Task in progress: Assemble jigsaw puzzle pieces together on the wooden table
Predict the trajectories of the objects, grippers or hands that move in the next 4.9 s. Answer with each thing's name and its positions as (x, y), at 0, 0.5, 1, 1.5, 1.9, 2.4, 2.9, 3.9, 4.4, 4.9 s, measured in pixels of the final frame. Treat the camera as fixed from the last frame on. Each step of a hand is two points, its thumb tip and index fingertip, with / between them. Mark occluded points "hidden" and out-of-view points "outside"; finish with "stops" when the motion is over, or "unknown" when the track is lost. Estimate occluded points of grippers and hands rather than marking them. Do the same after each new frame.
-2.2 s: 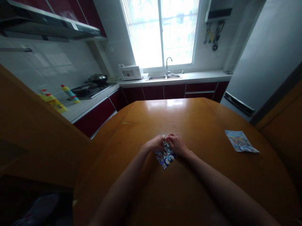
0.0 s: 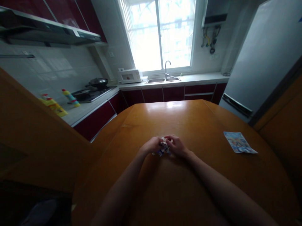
left hand: (163, 149)/(163, 150) (163, 146)/(166, 145) (167, 144)/(167, 144) (167, 138)/(165, 141) (166, 141)/(167, 140) (161, 140)/(163, 138) (167, 140)/(166, 140) (158, 154)/(159, 148) (155, 150)/(156, 148) (163, 156)/(162, 154)
right hand: (166, 141)/(164, 139) (167, 140)/(167, 144) (165, 142)/(164, 138) (167, 139)/(165, 138) (166, 140)/(165, 140) (170, 138)/(167, 136) (167, 140)/(167, 140) (169, 145)/(166, 141) (163, 153)/(160, 152) (166, 144)/(165, 144)

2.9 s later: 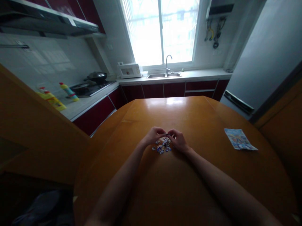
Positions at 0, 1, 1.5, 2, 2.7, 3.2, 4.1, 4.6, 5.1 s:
left hand: (167, 136)/(166, 136) (158, 149)/(159, 144) (155, 145)/(156, 144) (162, 151)/(161, 149) (159, 142)/(160, 143) (160, 143)/(161, 142) (166, 150)/(167, 141) (164, 145)/(164, 146) (164, 145)/(164, 146)
right hand: (167, 135)/(167, 136) (168, 141)/(166, 137) (162, 148)/(160, 147) (166, 140)/(165, 140) (162, 145)/(160, 145) (164, 145)/(159, 143) (169, 148)/(168, 146) (167, 145)/(167, 150) (166, 144)/(168, 150)

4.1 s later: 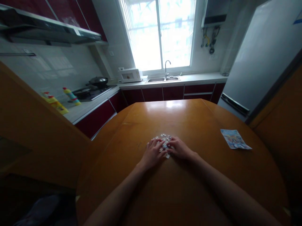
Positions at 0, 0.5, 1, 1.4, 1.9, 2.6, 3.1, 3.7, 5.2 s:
jigsaw puzzle pieces: (165, 144) (164, 144) (164, 144) (165, 145) (162, 145) (164, 145) (164, 144) (163, 144) (158, 140)
left hand: (165, 151)/(166, 142) (164, 146)/(163, 147) (163, 146)/(163, 146) (158, 143)/(161, 142) (153, 142)/(156, 139) (157, 146)/(156, 145) (157, 144)/(156, 146) (160, 143)/(160, 144) (170, 146)/(172, 138)
right hand: (168, 149)/(167, 147) (166, 145)/(166, 150) (165, 145)/(167, 150) (173, 137)/(169, 137) (170, 143)/(165, 142) (176, 140)/(171, 140) (178, 139)/(173, 139) (161, 148)/(159, 146) (227, 142)/(224, 136)

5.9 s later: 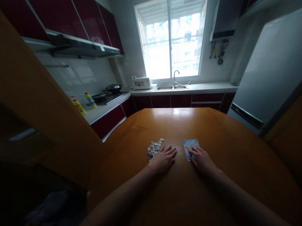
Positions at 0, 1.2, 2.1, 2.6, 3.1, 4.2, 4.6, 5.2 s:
puzzle picture sheet: (192, 149) (144, 143) (144, 143) (143, 145) (149, 139) (198, 150) (200, 149) (219, 141)
left hand: (175, 160)/(178, 151) (180, 151)/(179, 140) (184, 152)/(186, 149) (143, 152)/(145, 144) (151, 145)/(151, 147) (183, 161)/(186, 160) (185, 164)/(189, 167) (167, 147)/(170, 146)
right hand: (190, 158)/(188, 152) (194, 147)/(194, 138) (193, 152)/(193, 145) (194, 152)/(193, 146) (190, 151)/(186, 150) (202, 148)/(200, 146) (197, 153)/(198, 150) (214, 141)/(211, 141)

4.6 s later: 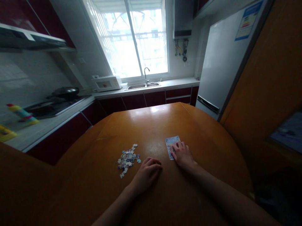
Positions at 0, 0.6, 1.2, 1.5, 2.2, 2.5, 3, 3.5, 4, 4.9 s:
jigsaw puzzle pieces: (127, 159) (130, 157) (157, 160) (161, 169) stops
puzzle picture sheet: (174, 146) (189, 135) stops
left hand: (160, 169)/(164, 170) (139, 155)/(143, 153) (167, 167)/(167, 155) (156, 153)/(159, 149) (158, 153)/(159, 154) (156, 151)/(157, 149) (154, 150)/(155, 150) (152, 146)/(152, 146) (152, 152)/(153, 151) (149, 149)/(148, 150)
right hand: (172, 151)/(172, 147) (185, 136)/(182, 136) (170, 151)/(166, 151) (168, 156)/(165, 159) (163, 146)/(161, 148) (163, 147)/(160, 149) (163, 148)/(160, 149) (163, 148)/(161, 149) (163, 149)/(159, 150) (161, 152)/(158, 153)

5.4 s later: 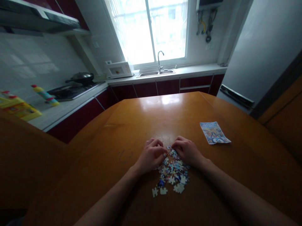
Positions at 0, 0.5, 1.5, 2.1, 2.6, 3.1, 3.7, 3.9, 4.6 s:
left hand: (163, 153)/(167, 154) (166, 151)/(168, 152) (161, 163)/(164, 162) (157, 166)/(155, 162) (157, 168)/(156, 168) (161, 169)/(157, 166) (151, 153)/(149, 156) (152, 157)/(150, 161) (154, 156)/(152, 157)
right hand: (174, 147)/(172, 150) (177, 145)/(173, 149) (179, 143)/(174, 146) (179, 144)/(174, 147) (178, 147)/(172, 149) (169, 162)/(167, 162) (179, 140)/(179, 143) (179, 143)/(179, 145) (163, 169)/(163, 170)

